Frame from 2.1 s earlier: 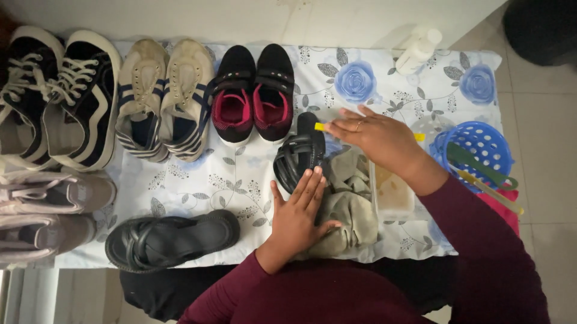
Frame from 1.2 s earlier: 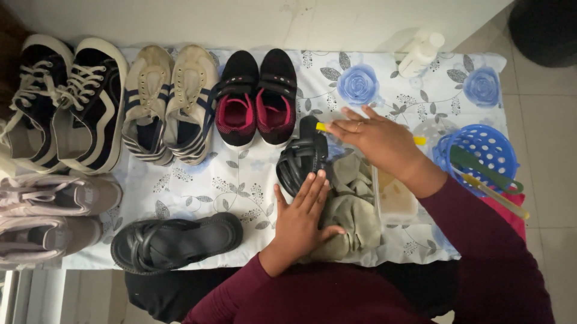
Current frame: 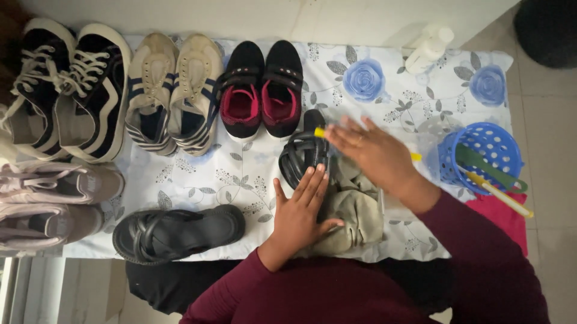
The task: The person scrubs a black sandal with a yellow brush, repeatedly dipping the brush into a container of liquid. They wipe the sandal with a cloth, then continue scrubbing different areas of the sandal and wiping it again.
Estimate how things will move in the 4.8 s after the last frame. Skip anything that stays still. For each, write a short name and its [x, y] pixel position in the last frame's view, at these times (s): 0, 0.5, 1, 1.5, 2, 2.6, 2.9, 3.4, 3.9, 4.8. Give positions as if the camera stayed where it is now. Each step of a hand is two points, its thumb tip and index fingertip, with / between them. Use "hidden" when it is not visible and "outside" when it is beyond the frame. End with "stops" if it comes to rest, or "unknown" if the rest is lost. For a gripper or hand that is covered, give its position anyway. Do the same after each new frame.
yellow brush: [368, 145] [366, 153] [366, 145] [370, 130] [370, 141] [376, 159] [376, 162] [372, 178] [369, 179] [369, 204]
left hand: [346, 225]/[327, 175] [346, 226]/[328, 176] [346, 225]/[329, 176] [346, 224]/[329, 175] [345, 225]/[329, 176] [346, 223]/[320, 174] [346, 225]/[322, 175] [346, 226]/[317, 177] [343, 230]/[309, 180] [346, 233]/[314, 178]
right hand: [354, 147]/[325, 133] [356, 157]/[323, 144] [360, 142]/[323, 131] [365, 130]/[326, 117] [360, 142]/[326, 131] [363, 160]/[333, 148] [359, 162]/[332, 150] [355, 178]/[329, 166] [352, 179]/[327, 166] [349, 208]/[331, 196]

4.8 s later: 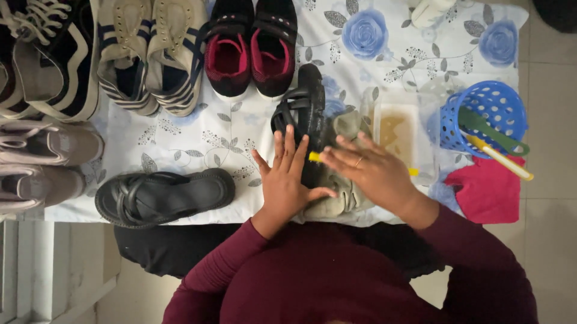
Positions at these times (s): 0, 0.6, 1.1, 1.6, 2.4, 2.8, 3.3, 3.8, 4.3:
yellow brush: [363, 165] [361, 174] [408, 156] [414, 161] stops
beige cloth: [346, 169] [346, 169] [346, 169] [346, 169] [353, 161] [351, 169] [348, 161] [354, 159] [321, 124]
left hand: [338, 195]/[306, 136] [337, 194]/[303, 137] [354, 197]/[337, 150] [388, 204]/[396, 167] [352, 198]/[355, 183] [356, 200]/[352, 198] [348, 193]/[347, 184] [315, 150]/[290, 110] [323, 157]/[296, 100]
right hand: [342, 169]/[323, 155] [341, 179]/[322, 166] [411, 166]/[407, 152] [416, 168]/[409, 147] [386, 189]/[382, 166] [376, 199]/[370, 196] [373, 170]/[370, 134] [377, 134]/[385, 106] [297, 100]/[292, 90]

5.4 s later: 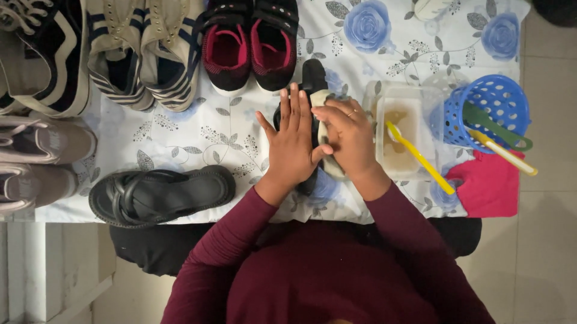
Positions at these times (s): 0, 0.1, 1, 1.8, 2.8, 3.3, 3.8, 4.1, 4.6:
beige cloth: [332, 133] [332, 133] [345, 142] [352, 140] [347, 134] [345, 136] [344, 139] [345, 157] [340, 149]
left hand: [338, 151]/[301, 92] [340, 152]/[304, 91] [352, 150]/[316, 92] [350, 158]/[337, 99] [309, 147]/[331, 96] [312, 142]/[333, 97] [335, 144]/[342, 103] [332, 137]/[339, 103] [332, 136]/[334, 99]
right hand: [319, 115]/[314, 107] [325, 115]/[319, 109] [339, 122]/[334, 122] [335, 144]/[330, 140] [311, 143]/[302, 144] [303, 163]/[302, 144] [310, 192]/[303, 187] [308, 219]/[306, 216] [303, 178]/[297, 174]

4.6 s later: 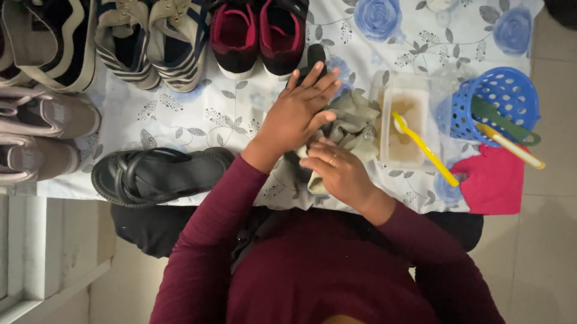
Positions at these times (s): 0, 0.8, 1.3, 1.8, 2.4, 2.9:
beige cloth: [345, 133] [348, 139] [353, 148] [350, 143] [352, 138] [349, 150]
left hand: [338, 119]/[341, 83] [354, 122]/[353, 80] [357, 127]/[358, 85] [349, 122]/[347, 79] [335, 113]/[317, 63] [331, 112]/[322, 68]
right hand: [306, 163]/[301, 158] [301, 179]/[306, 186] [316, 202]/[317, 205] [303, 193]/[306, 193] [334, 145]/[344, 121] [354, 78]/[335, 73]

